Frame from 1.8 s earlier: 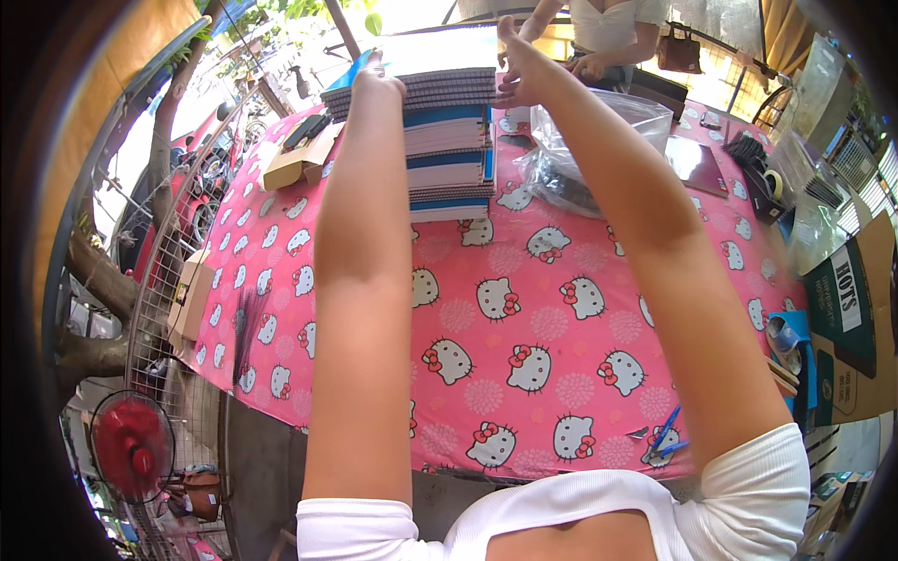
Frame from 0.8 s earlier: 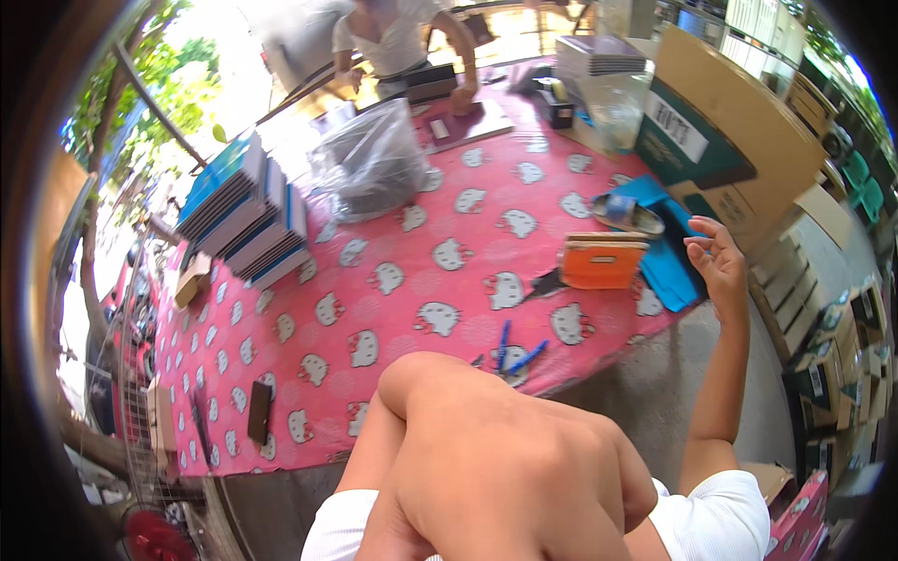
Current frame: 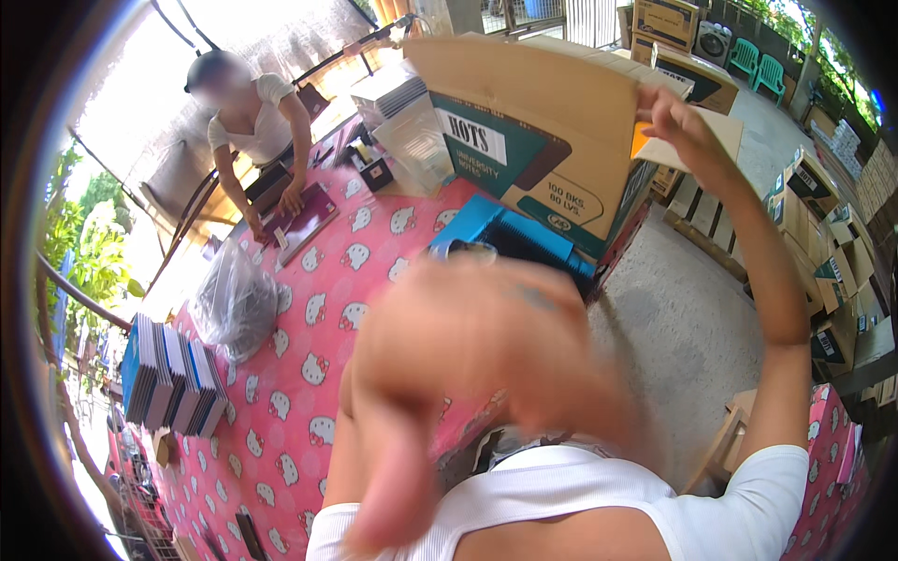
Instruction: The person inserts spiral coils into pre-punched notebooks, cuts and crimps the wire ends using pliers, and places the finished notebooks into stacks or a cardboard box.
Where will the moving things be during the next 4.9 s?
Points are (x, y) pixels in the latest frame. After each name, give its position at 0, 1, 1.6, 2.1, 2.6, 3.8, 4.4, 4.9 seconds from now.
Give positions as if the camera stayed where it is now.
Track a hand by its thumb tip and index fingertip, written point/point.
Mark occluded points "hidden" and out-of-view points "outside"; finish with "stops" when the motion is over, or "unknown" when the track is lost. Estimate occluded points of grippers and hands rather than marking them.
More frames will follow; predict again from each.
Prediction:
blue-strapped slipper: (471, 252) (474, 261) (427, 271) (385, 280) (385, 280) (392, 281) (482, 273) (502, 285)
creased blue paper sheet: hidden (557, 61) (372, 189) (464, 275) (477, 278) (491, 274) (543, 239) (543, 239)
bundle of black spiral coils: (540, 250) (540, 250) (540, 250) (540, 250) (531, 251) (522, 243) (562, 202) (562, 202)
orange wooden notebook holder: (427, 326) (427, 326) (428, 329) (383, 368) (387, 356) stops
left hand: (456, 518)/(581, 394) (470, 249)/(438, 226) (426, 312)/(418, 280) (436, 332)/(410, 310) (498, 316)/(480, 302) (386, 284)/(356, 287) (457, 265)/(417, 254) (560, 184)/(575, 119)
right hand: (651, 117)/(628, 97) (581, 77)/(583, 67) (458, 223)/(424, 213) (503, 255)/(495, 257) (541, 279)/(548, 249) (535, 282)/(538, 242) (662, 95)/(643, 81) (603, 137)/(597, 137)

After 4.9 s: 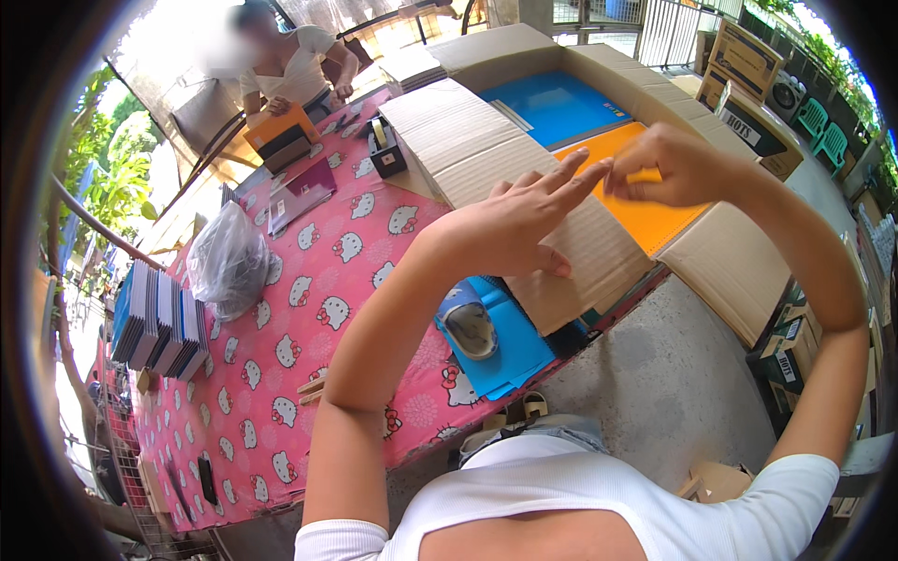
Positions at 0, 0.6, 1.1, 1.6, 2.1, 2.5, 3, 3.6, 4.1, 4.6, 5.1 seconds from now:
large HOTS cardboard box: (561, 182) (576, 156) (575, 151) (501, 191) (501, 191) (501, 191) (501, 191) (501, 191) (501, 191) (555, 165) (575, 167)
unbound notebook stack, orange and blue covers: (638, 194) (624, 185) (632, 182) (656, 179) (641, 158) (614, 120) (264, 158) (328, 272) (349, 283) (332, 293) (332, 293)
unbound notebook stack, blue covers: hidden hidden hidden (633, 213) (633, 213) (633, 213) (633, 213) (633, 213) (633, 213) (633, 213) (619, 195)
left hand: (559, 259)/(603, 181) (592, 267)/(604, 226) (581, 261)/(594, 214) (552, 95)/(571, 141) (628, 125)/(620, 131) (563, 66)/(570, 64) (199, 176)/(232, 144) (290, 288)/(298, 287) (294, 290)/(302, 308) (548, 239)/(587, 175) (586, 260)/(599, 232)
right hand: (631, 215)/(624, 211) (591, 233)/(577, 232) (596, 217)/(586, 216) (627, 165)/(608, 167) (714, 181)/(700, 118) (660, 208)/(696, 108) (183, 19)/outside (348, 257)/(368, 250) (652, 523)/(592, 479) (641, 214)/(614, 206) (581, 275)/(565, 269)

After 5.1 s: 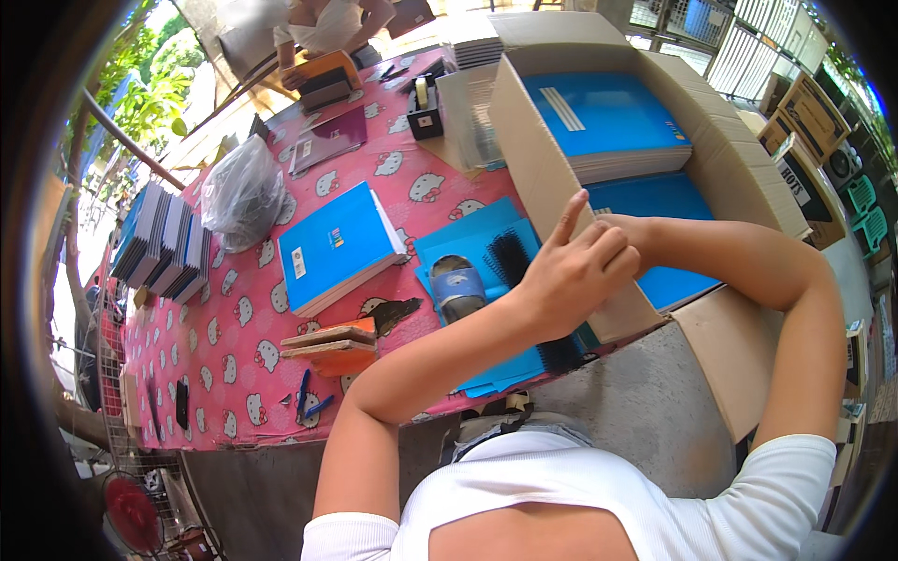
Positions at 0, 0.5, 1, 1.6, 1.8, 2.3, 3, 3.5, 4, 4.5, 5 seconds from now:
orange wooden notebook holder: (333, 346) (333, 346) (333, 346) (333, 346) (333, 346) (333, 346) (333, 346) (289, 356) (296, 366) (270, 376) (250, 377)
large HOTS cardboard box: (617, 182) (616, 188) (565, 180) stops
unbound notebook stack, blue covers: (657, 231) (689, 248) (699, 238) (675, 185) (595, 160) (364, 202) (327, 241) (275, 272) stops
light blue punched notebook: hidden hidden hidden hidden hidden hidden (338, 233) (276, 252) (292, 248) stops
left hand: (602, 288)/(624, 265) (637, 263)/(642, 198) (683, 130)/(661, 162) (673, 135)/(658, 145) (532, 102)/(540, 110) (289, 184)/(302, 185) (281, 218)/(299, 235) (309, 359)/(306, 312) (334, 353)/(333, 332) (328, 347)/(321, 325) (274, 277)/(283, 282)
right hand: (593, 299)/(577, 287) (637, 240)/(637, 238) (695, 213)/(675, 206) (724, 153)/(707, 175) (704, 138)/(676, 160) (468, 106)/(480, 113) (419, 209)/(434, 193) (433, 175)/(426, 158) (291, 298)/(285, 292) (287, 297)/(279, 290) (279, 291)/(274, 280)

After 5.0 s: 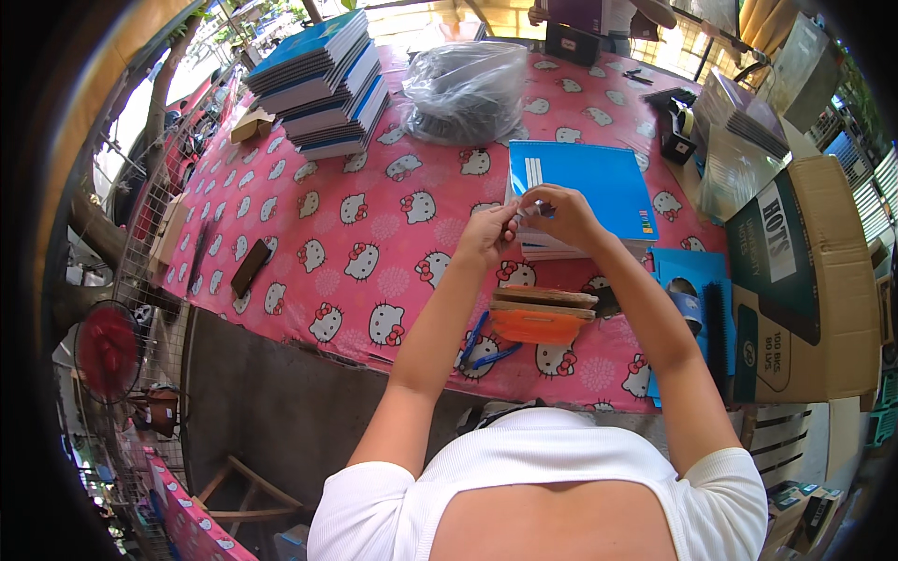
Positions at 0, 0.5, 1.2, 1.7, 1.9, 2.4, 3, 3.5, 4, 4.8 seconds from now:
light blue punched notebook: (584, 189) (585, 189) (598, 164) (573, 274) (575, 272) (565, 301) (573, 298) (574, 304) (566, 303) (565, 314)
single black spiral coil: hidden hidden hidden hidden hidden hidden (660, 330) (663, 349) (660, 344) (654, 379)
left hand: (513, 198)/(518, 208) (511, 201)/(516, 210) (520, 159)/(510, 137) (488, 259)/(481, 236) (484, 264)/(472, 237) (601, 332)/(622, 291) (619, 320)/(621, 306) (618, 332)/(617, 317) (610, 334)/(609, 319) (602, 356)/(604, 341)
right hand: (526, 218)/(525, 203) (536, 205)/(537, 191) (641, 202)/(658, 176) (614, 301)/(620, 290) (604, 304)/(611, 293) (647, 324)/(651, 318) (664, 333)/(669, 313) (648, 351)/(649, 334) (652, 344)/(656, 322) (657, 330)/(680, 331)

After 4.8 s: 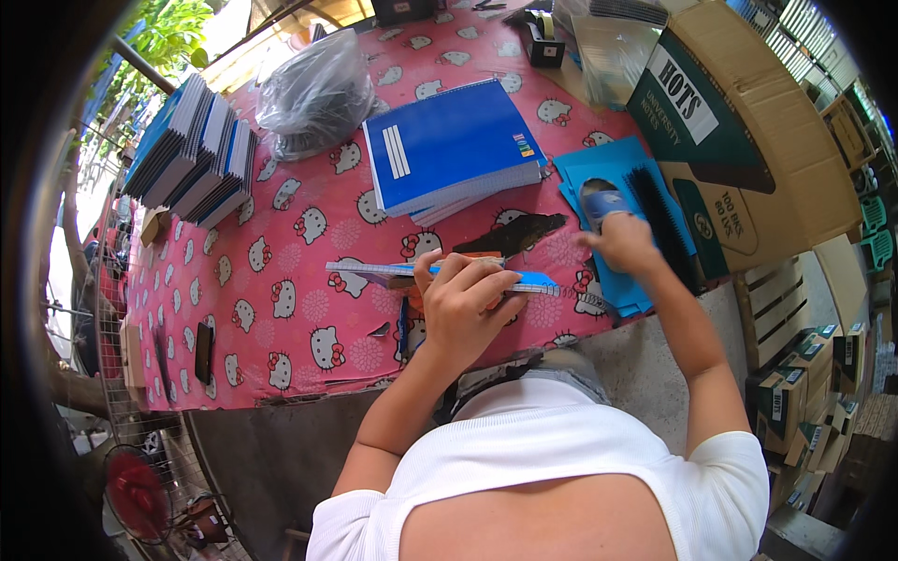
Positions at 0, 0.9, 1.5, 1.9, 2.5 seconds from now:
blue-strapped slipper: (606, 208) (547, 234) (502, 222) (469, 210) (426, 189)
light blue punched notebook: (442, 276) (431, 269) (445, 267) (464, 270) (450, 269)
single black spiral coil: (586, 297) (561, 273) (507, 264) (502, 254) (469, 254)
left hand: (519, 297)/(511, 281) (514, 278)/(499, 267) (452, 270)/(430, 254) (426, 266)/(397, 249) (376, 265)/(335, 240)
right hand: (585, 240)/(612, 232) (563, 256)/(550, 219) (532, 235)/(504, 196) (488, 229)/(461, 190) (441, 227)/(404, 197)

